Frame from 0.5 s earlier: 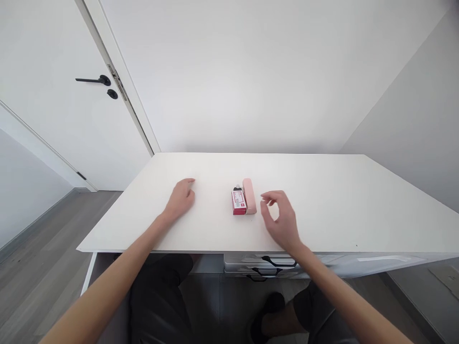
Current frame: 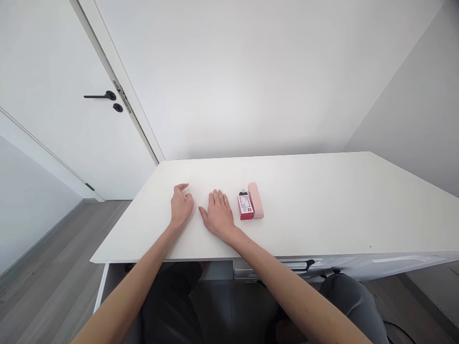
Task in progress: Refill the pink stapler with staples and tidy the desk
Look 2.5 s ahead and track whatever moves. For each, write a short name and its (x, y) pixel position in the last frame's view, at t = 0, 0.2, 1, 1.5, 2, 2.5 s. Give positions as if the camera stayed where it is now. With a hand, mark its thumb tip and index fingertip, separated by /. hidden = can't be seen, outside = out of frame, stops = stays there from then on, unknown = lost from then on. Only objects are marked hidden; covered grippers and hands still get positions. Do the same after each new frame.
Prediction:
pink stapler: (256, 201) (256, 201) (294, 193) (331, 189) (353, 188) (353, 188)
red and white staple box: (245, 206) (245, 206) (283, 199) (320, 195) (342, 195) (342, 195)
black binder clip: (243, 192) (243, 192) (274, 187) (307, 185) (331, 184) (329, 185)
left hand: (189, 197)/(187, 187) (190, 197)/(188, 188) (192, 197)/(190, 189) (194, 197)/(192, 189) (195, 197)/(194, 189) (201, 197)/(200, 189)
right hand: (201, 207)/(211, 194) (206, 200)/(220, 188) (246, 192)/(255, 182) (280, 185)/(285, 179) (300, 182)/(306, 178) (299, 183)/(301, 179)

